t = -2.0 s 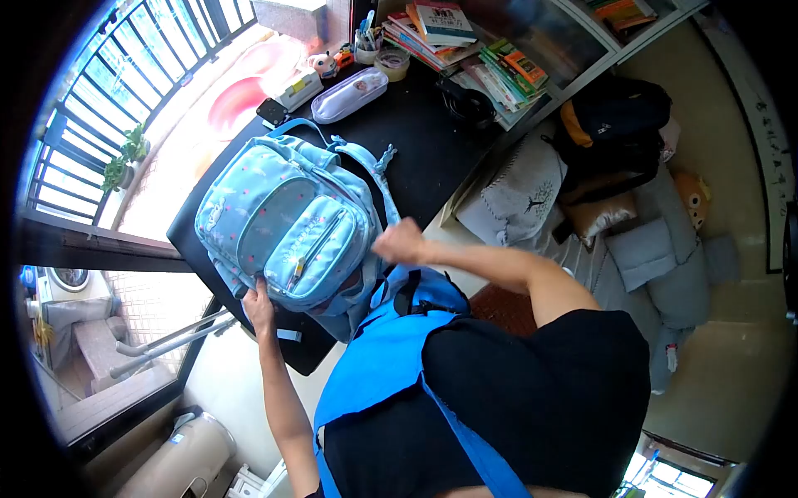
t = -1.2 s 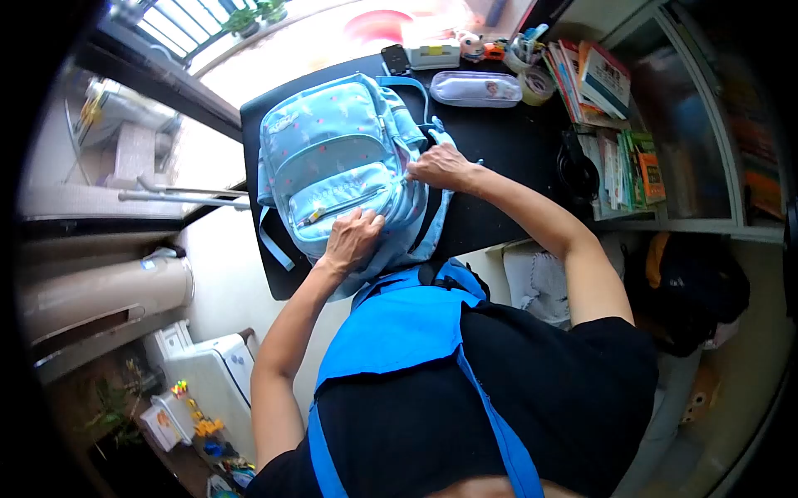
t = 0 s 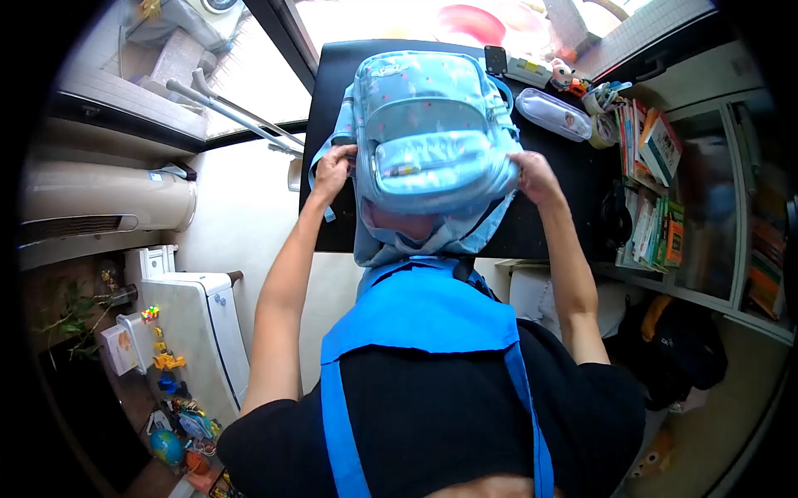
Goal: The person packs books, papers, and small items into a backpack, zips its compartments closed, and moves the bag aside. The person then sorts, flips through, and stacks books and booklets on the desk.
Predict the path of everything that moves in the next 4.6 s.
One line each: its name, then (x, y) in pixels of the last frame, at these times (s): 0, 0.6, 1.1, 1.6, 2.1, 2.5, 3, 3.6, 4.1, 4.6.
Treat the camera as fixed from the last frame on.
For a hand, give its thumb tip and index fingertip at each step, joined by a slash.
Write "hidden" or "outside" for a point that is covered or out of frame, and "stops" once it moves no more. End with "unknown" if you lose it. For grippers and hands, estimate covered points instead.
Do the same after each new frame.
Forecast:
light blue backpack: (426, 139) (426, 140) (424, 147) (424, 142) (424, 143) (420, 142) (545, 94) (571, 201) (519, 211) (588, 253)
left hand: (346, 162)/(359, 149) (345, 149)/(346, 146) (397, 258)/(393, 253) (401, 246)/(404, 255) (396, 227)/(393, 241) (390, 234)/(388, 245) outside/(554, 20) (585, 113)/(586, 122) (507, 120)/(513, 139) (644, 158)/(640, 148)
right hand: (508, 154)/(502, 156) (465, 171)/(445, 171) (456, 203)/(439, 207) (411, 245)/(413, 258) (480, 238)/(481, 236) (508, 157)/(510, 158) (579, 198)/(581, 167) (614, 262)/(656, 219) (580, 189)/(581, 172) (656, 295)/(665, 274)

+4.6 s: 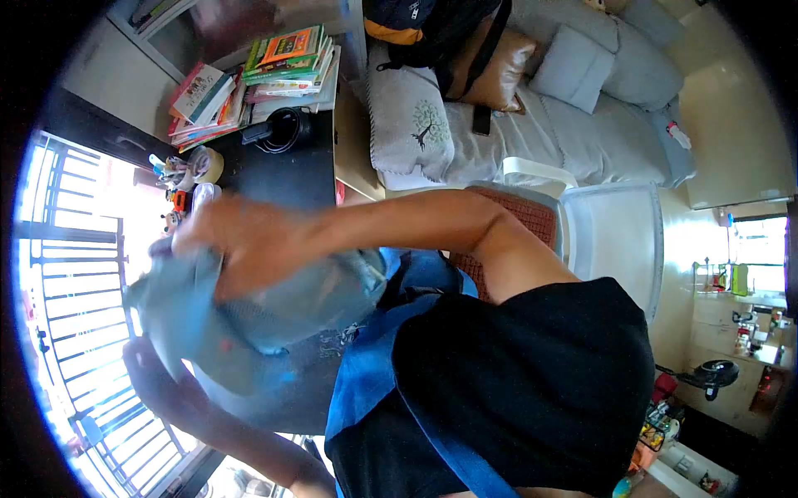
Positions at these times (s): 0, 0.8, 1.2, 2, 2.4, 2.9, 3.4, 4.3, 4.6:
light blue backpack: (243, 317) (447, 45) (409, 51) (403, 58) stops
left hand: (146, 362)/(144, 340) (436, 90)/(402, 55) (369, 36)/(355, 35) (397, 98)/(388, 89) (371, 155)/(369, 157) (335, 217)/(334, 217) (310, 248)/(312, 248) (301, 188)/(295, 194) (300, 188)/(295, 196)
right hand: (208, 303)/(193, 279) outside outside (406, 1)/outside (418, 3)/outside (314, 84)/(304, 73) (280, 94)/(272, 82) (331, 12)/(324, 0) (332, 7)/outside

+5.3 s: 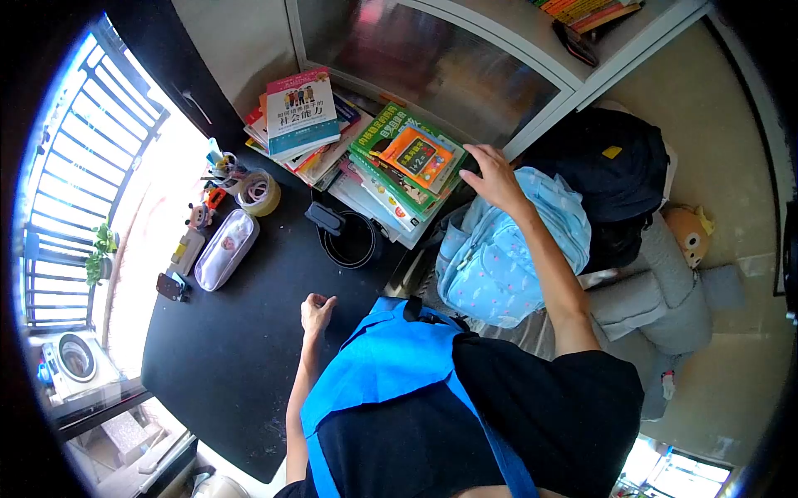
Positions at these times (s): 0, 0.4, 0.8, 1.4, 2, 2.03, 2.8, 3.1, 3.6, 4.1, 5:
book stack with green and orange covers: (409, 158) (404, 159) (406, 161) (408, 164) (409, 164) (409, 164) (414, 171) (414, 175) (326, 240) (256, 354) (263, 355)
pink spiral book: hidden hidden hidden hidden hidden hidden (352, 189) (352, 189) (352, 189) (352, 189) (377, 182)
left hand: (334, 299)/(324, 303) (333, 296)/(322, 302) (384, 229)/(376, 221) (400, 186)/(386, 193) (398, 197)/(363, 211) (397, 198)/(361, 212) (423, 191)/(377, 210) (435, 198)/(386, 204) (331, 276)/(293, 259) (256, 385)/(247, 365) (246, 365)/(232, 360)
right hand: (464, 171)/(468, 146) (408, 195)/(411, 143) (414, 143)/(433, 132) (434, 151)/(438, 158) (438, 131)/(439, 144) (439, 132)/(440, 145) (434, 151)/(427, 166) (444, 159)/(432, 175) (359, 201)/(356, 203) (266, 338)/(265, 318) (375, 221)/(397, 169)

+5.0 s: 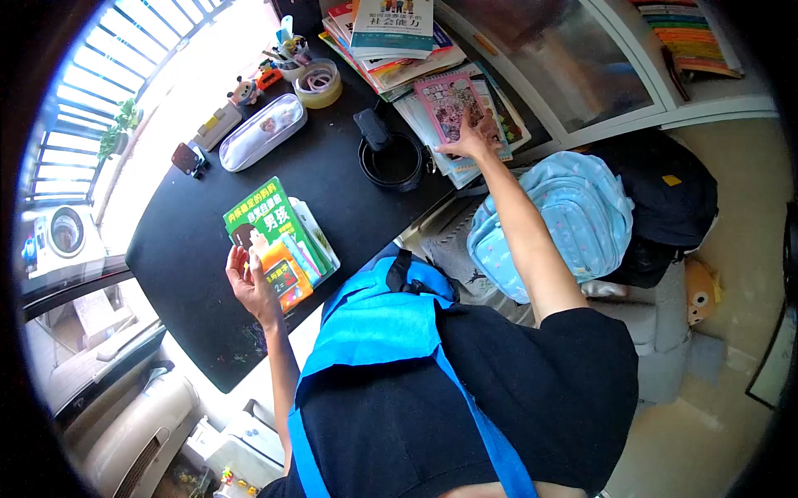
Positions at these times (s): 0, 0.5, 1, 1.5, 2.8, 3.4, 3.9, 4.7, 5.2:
pink spiral book: (455, 110) (489, 103) (514, 118) (454, 162) (326, 214) (329, 226) (376, 203) (301, 304) (289, 311)
blue spiral sticker book: (480, 143) (480, 143) (480, 143) (480, 143) (366, 176) (368, 215) (416, 188) hidden hidden
light blue spiral book with cartoon cover: hidden hidden hidden hidden (473, 135) (459, 129) (531, 97) (324, 216) (318, 249)
left hand: (253, 255)/(237, 247) (290, 225)/(272, 212) (442, 160)/(420, 132) (420, 192)/(419, 159) (297, 220)/(289, 206) (301, 236)/(263, 206) (324, 201)/(332, 184) (246, 203)/(291, 178) (259, 208)/(296, 205)
right hand: (435, 148)/(472, 108) (498, 116)/(497, 117) (565, 163)/(540, 144) (504, 174)/(507, 145) (411, 204)/(397, 205) (482, 155)/(508, 140) (569, 128)/(574, 131) (374, 283)/(353, 257) (285, 131)/(256, 99)

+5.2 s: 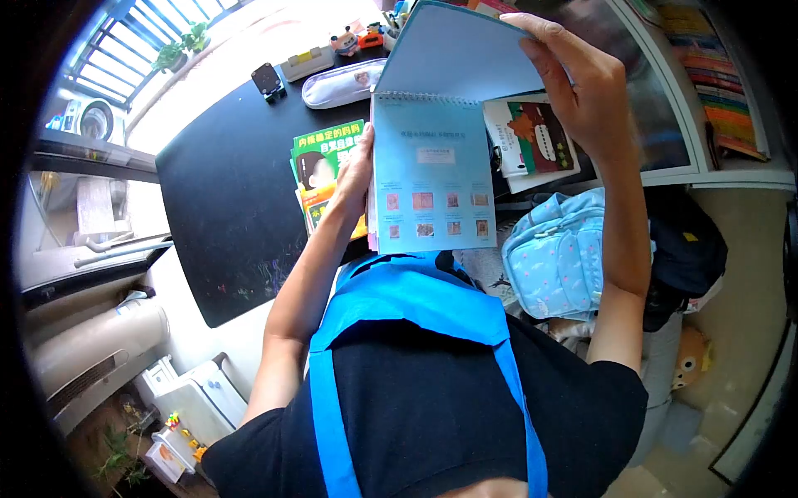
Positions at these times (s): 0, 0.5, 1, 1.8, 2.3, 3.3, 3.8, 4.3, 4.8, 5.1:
pink spiral book: (372, 224) (350, 232) hidden hidden hidden hidden hidden hidden hidden hidden
light blue spiral book with cartoon cover: (431, 172) (421, 185) (348, 152) (256, 251) (255, 252) (258, 243) stops
small black rectangular device: (456, 116) (456, 116) (456, 116) (456, 116) (454, 111) (244, 178) stops
coiled black belt: (464, 149) (464, 149) (464, 149) (464, 149) (464, 149) (465, 139) (435, 144) (414, 155) stops
left hand: (369, 126)/(394, 142) (362, 127)/(382, 143) (287, 153)/(312, 142) (235, 262)/(215, 242) (225, 242)/(218, 232) (241, 166)/(234, 167) (238, 177)/(222, 178) (331, 154)/(327, 137) (405, 223)/(393, 213) (393, 227)/(382, 221)
right hand: (524, 51)/(514, 23) outside (422, 171)/(404, 160) (457, 158)/(458, 154) (451, 126)/(462, 103) (428, 156)/(440, 136) (429, 168)/(427, 169) (411, 186)/(411, 162) (464, 204)/(467, 192) (479, 199)/(482, 189)

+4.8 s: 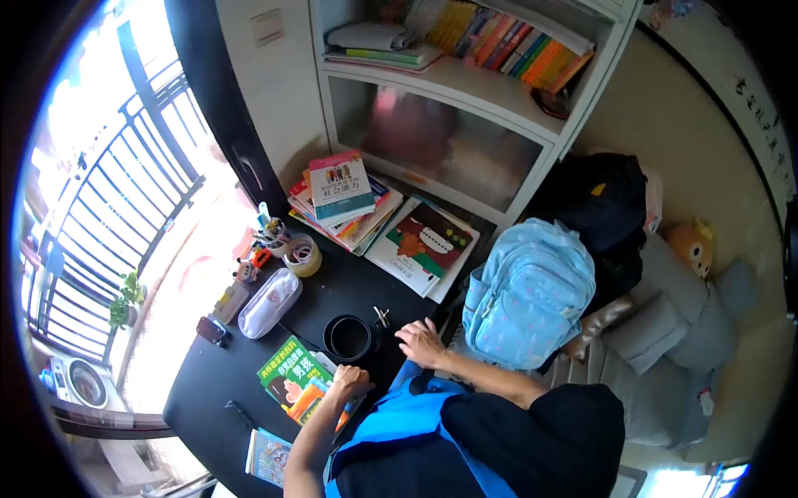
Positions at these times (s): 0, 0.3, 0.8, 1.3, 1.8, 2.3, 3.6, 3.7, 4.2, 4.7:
left hand: (373, 387)/(361, 384) (367, 395)/(357, 395) (371, 365)/(372, 361) (358, 309)/(353, 300) (415, 321)/(410, 306) (419, 349)/(415, 332) (421, 351)/(414, 338) (420, 350)/(413, 335) (414, 347)/(414, 333) (424, 299)/(412, 294)
right hand: (402, 347)/(398, 335) (410, 335)/(407, 326) (402, 262)/(402, 250) (422, 285)/(424, 248) (422, 285)/(425, 250) (421, 285)/(426, 249) (480, 204)/(473, 182) (484, 197)/(478, 173) (475, 202)/(478, 189) (455, 240)/(461, 226)

